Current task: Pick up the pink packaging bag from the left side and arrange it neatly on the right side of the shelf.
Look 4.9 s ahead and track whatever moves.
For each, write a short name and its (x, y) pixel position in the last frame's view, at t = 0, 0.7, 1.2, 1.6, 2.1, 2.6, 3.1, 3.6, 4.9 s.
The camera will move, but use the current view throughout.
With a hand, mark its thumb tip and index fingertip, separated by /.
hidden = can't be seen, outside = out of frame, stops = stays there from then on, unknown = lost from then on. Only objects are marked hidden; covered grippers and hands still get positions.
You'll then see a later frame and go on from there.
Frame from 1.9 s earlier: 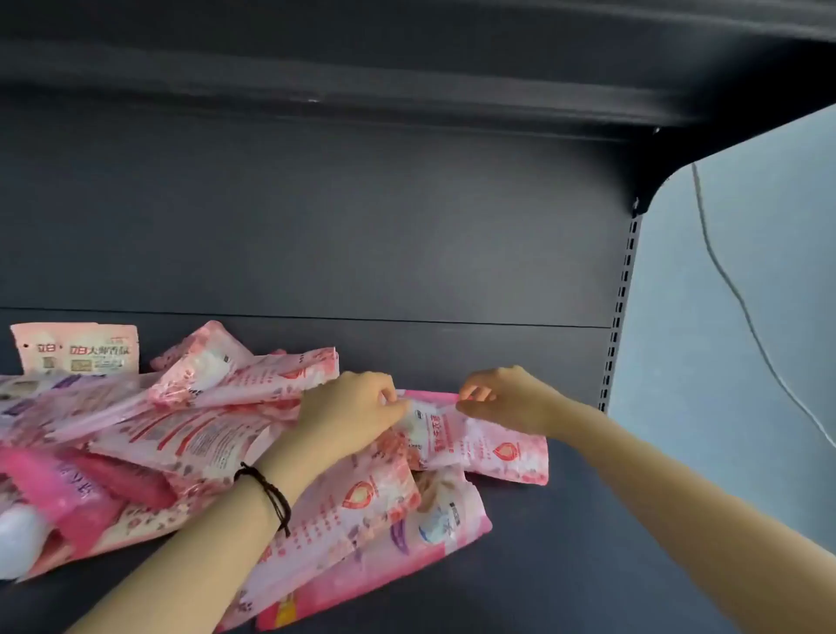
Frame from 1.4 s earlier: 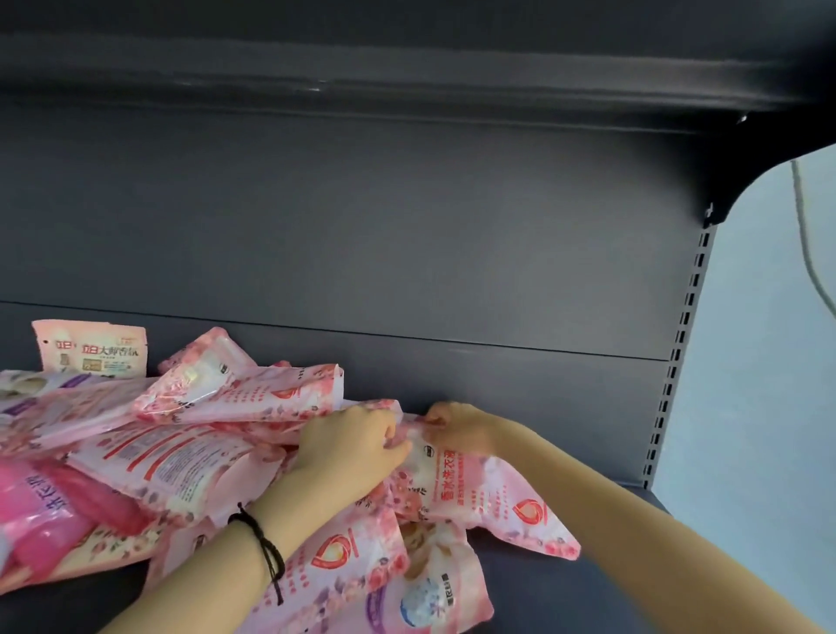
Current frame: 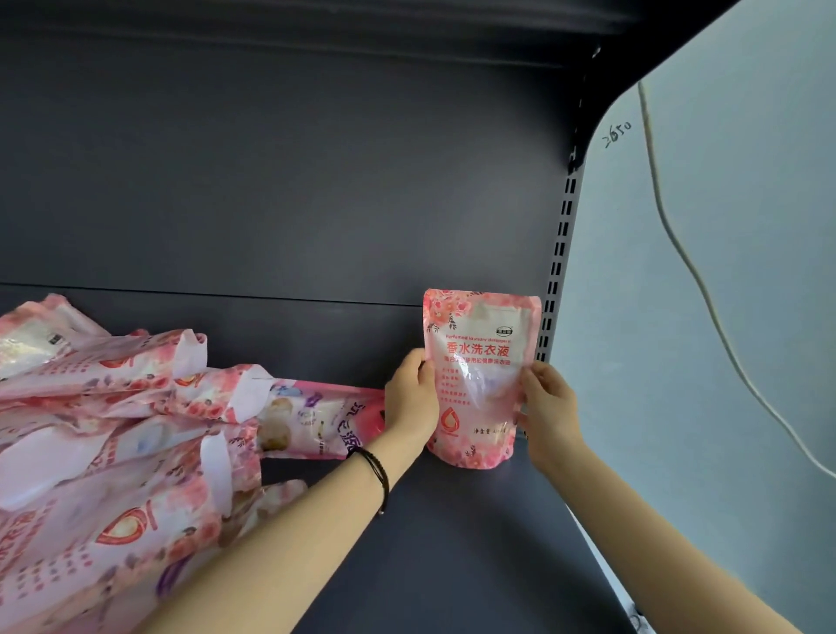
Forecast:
pink floral detergent pouch: (478, 379) (475, 337) stops
pink detergent pouch with baby picture: (327, 421) (327, 421) (319, 415) (353, 394) (377, 401) (472, 408) (477, 416) (482, 410) (498, 418)
left hand: (423, 360)/(441, 368) (326, 385)/(325, 383) (332, 372)/(348, 350) (327, 322)/(333, 308) (345, 381)/(351, 362) (440, 373)/(425, 375) (457, 448)/(448, 349) (450, 438)/(434, 343) (48, 337)/outside
right hand: (524, 378)/(508, 373) (375, 383)/(385, 385) (359, 377)/(368, 391) (356, 301)/(351, 303) (417, 369)/(415, 364) (519, 353)/(512, 366) (475, 462)/(505, 377) (490, 451)/(502, 378) (89, 396)/(104, 389)

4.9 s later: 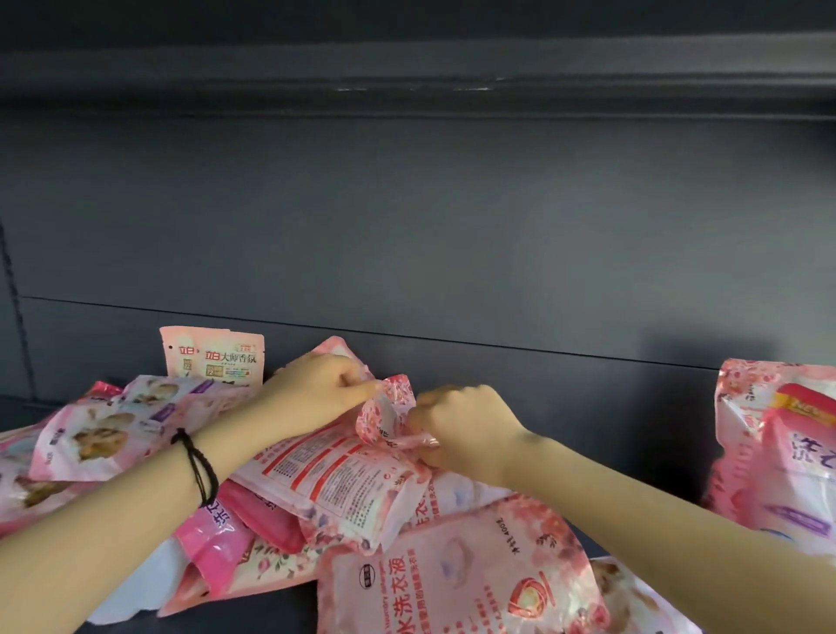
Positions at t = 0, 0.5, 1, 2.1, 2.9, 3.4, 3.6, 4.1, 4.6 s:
pink floral detergent pouch: (389, 413) (410, 413) (412, 470) (451, 439) (445, 425) (659, 420) (809, 495) outside (829, 515)
left hand: (380, 382)/(342, 405) (430, 354)/(412, 384) (414, 284)/(418, 293) (434, 369)/(412, 303) (422, 417)/(410, 337) (664, 379)/(652, 303) (830, 449)/outside outside/(833, 437) outside/(830, 538)
right hand: (414, 440)/(420, 434) (478, 446)/(488, 448) (404, 410)/(441, 428) (491, 399)/(487, 420) (515, 401)/(510, 326) (794, 400)/(821, 321) outside outside outside

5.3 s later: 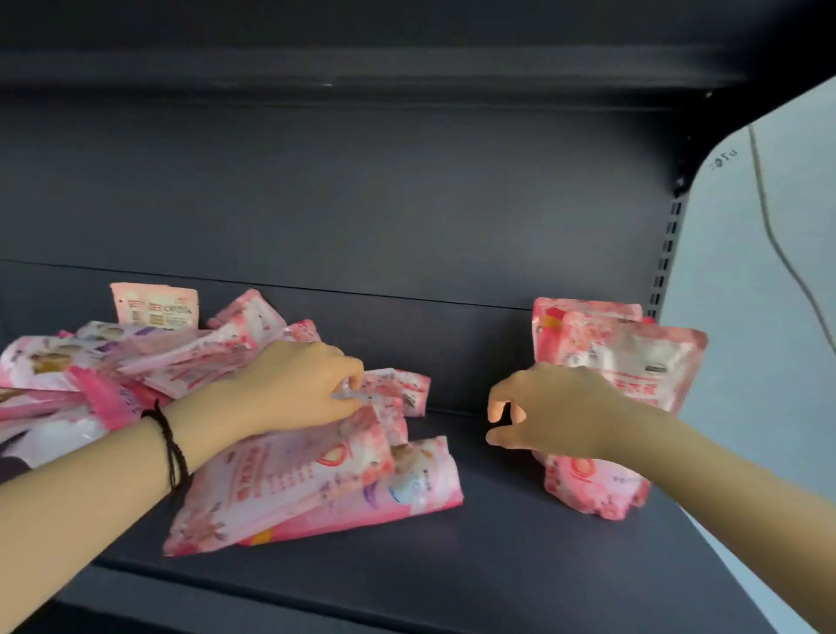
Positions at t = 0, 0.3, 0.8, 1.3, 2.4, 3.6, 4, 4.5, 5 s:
pink floral detergent pouch: (392, 390) (392, 390) (349, 374) (394, 387) (321, 337) (416, 334) (564, 411) (601, 446) (610, 444)
left hand: (361, 396)/(350, 395) (237, 366)/(233, 355) (264, 348)/(266, 339) (313, 315)/(294, 337) (246, 227)/(262, 270) (342, 236)/(321, 217) (525, 307)/(502, 287) (616, 516)/(591, 399) (608, 526)/(604, 424)
right hand: (479, 428)/(486, 417) (343, 394)/(351, 385) (297, 360)/(318, 349) (346, 339)/(353, 345) (337, 275)/(365, 260) (435, 253)/(441, 246) (642, 337)/(663, 338) (634, 510)/(702, 403) (639, 538)/(663, 434)

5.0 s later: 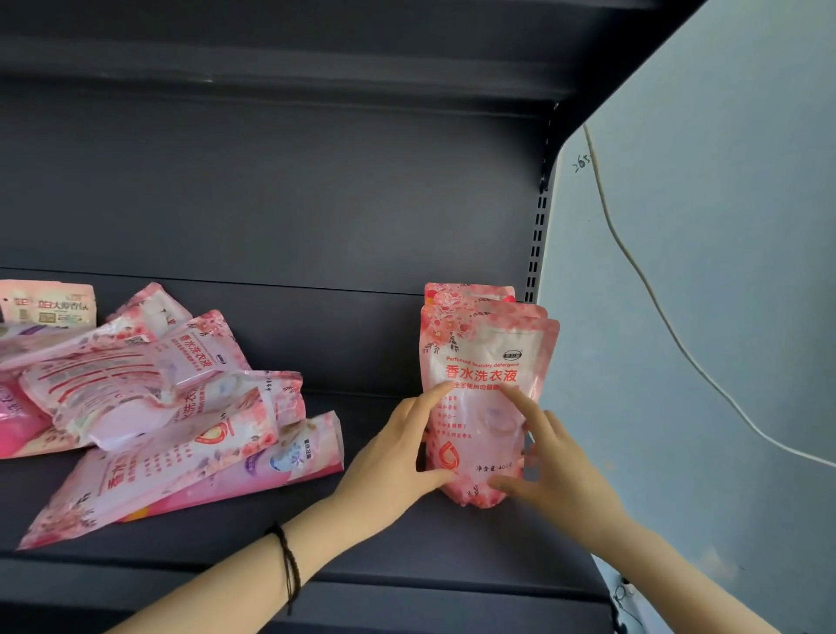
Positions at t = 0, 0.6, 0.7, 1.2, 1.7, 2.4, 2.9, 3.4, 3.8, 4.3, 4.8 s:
pink floral detergent pouch: (483, 408) (413, 357) stops
pink floral detergent pouch: (85, 340) (85, 340) (85, 340) (85, 340) (86, 353) (117, 357) (149, 332) (168, 327) (210, 301) (372, 353) (477, 434)
left hand: (461, 473)/(452, 384) (255, 393)/(244, 385) (194, 381)/(190, 374) (38, 324)/(19, 325) (58, 336)/(65, 336) (68, 337)/(15, 353) (93, 265)/(98, 278) (99, 284)/(81, 253) (155, 217)/(133, 225) (329, 265)/(311, 277) (452, 352)/(443, 340)
right hand: (486, 480)/(500, 390) (341, 399)/(324, 383) (298, 384)/(283, 367) (126, 337)/(131, 328) (131, 335)/(117, 318) (129, 364)/(145, 366) (151, 296)/(180, 286) (205, 279)/(202, 286) (261, 243)/(249, 245) (433, 293)/(424, 302) (539, 380)/(534, 380)

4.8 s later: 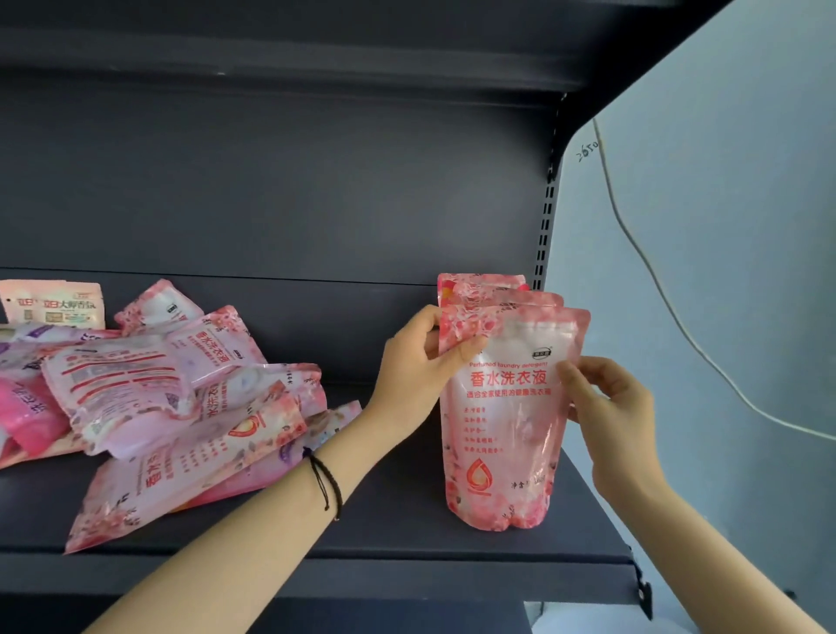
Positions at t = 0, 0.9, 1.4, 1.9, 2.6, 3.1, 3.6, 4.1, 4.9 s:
pink floral detergent pouch: (255, 388) (255, 388) (251, 387) (272, 378) (340, 328) (353, 335) (337, 328) stops
left hand: (484, 339)/(473, 328) (218, 345)/(214, 349) (240, 339)/(242, 342) (243, 316)/(249, 321) (311, 287)/(320, 289) (319, 290)/(321, 291) (263, 341)/(270, 335) (130, 439)/(162, 424) (149, 452)/(123, 507)
right hand: (563, 364)/(559, 364) (277, 337)/(277, 327) (239, 360)/(252, 367) (277, 330)/(283, 339) (362, 314)/(354, 316) (384, 292)/(399, 273) (282, 349)/(282, 348) (187, 443)/(192, 426) (223, 444)/(235, 438)

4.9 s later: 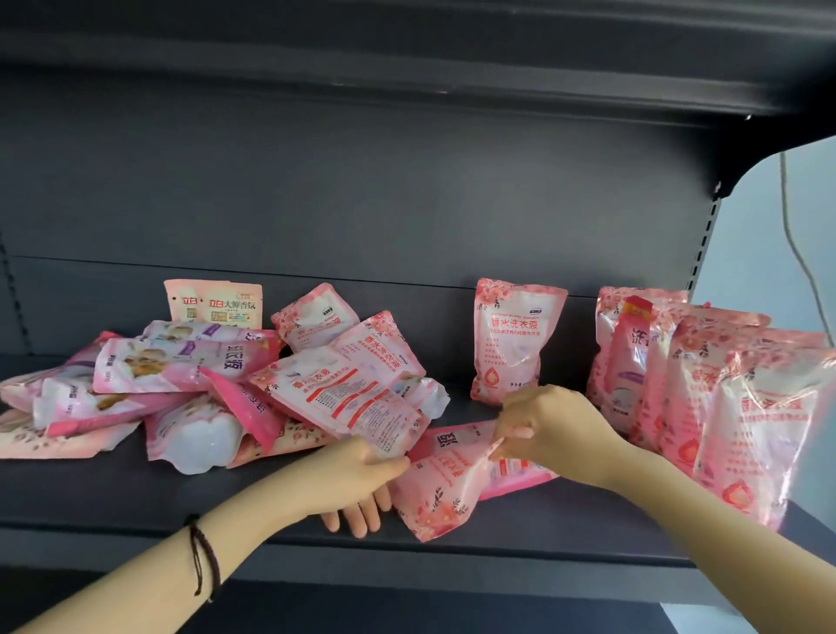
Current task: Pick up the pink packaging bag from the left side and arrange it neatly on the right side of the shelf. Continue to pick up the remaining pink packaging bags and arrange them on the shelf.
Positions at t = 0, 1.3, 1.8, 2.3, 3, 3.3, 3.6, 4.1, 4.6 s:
pink floral detergent pouch: (447, 486) (520, 400) (531, 342) (531, 346) (527, 351) (532, 341) stops
pink detergent pouch with baby picture: (496, 464) (496, 464) (496, 464) (496, 464) (496, 464) (496, 464) (496, 464) (519, 449) (543, 400)
left hand: (408, 456)/(387, 507) (514, 326)/(509, 317) (495, 288)/(495, 290) (506, 304)/(500, 315) (501, 365)/(485, 324) (476, 396)/(464, 392) (476, 441)/(465, 425) (451, 406)/(448, 400) (508, 369)/(492, 361)
right hand: (486, 452)/(489, 446) (557, 352)/(569, 333) (565, 305)/(570, 312) (556, 324)/(557, 331) (547, 360)/(571, 327) (511, 402)/(497, 392) (462, 454)/(444, 422) (496, 401)/(499, 402) (571, 367)/(567, 374)

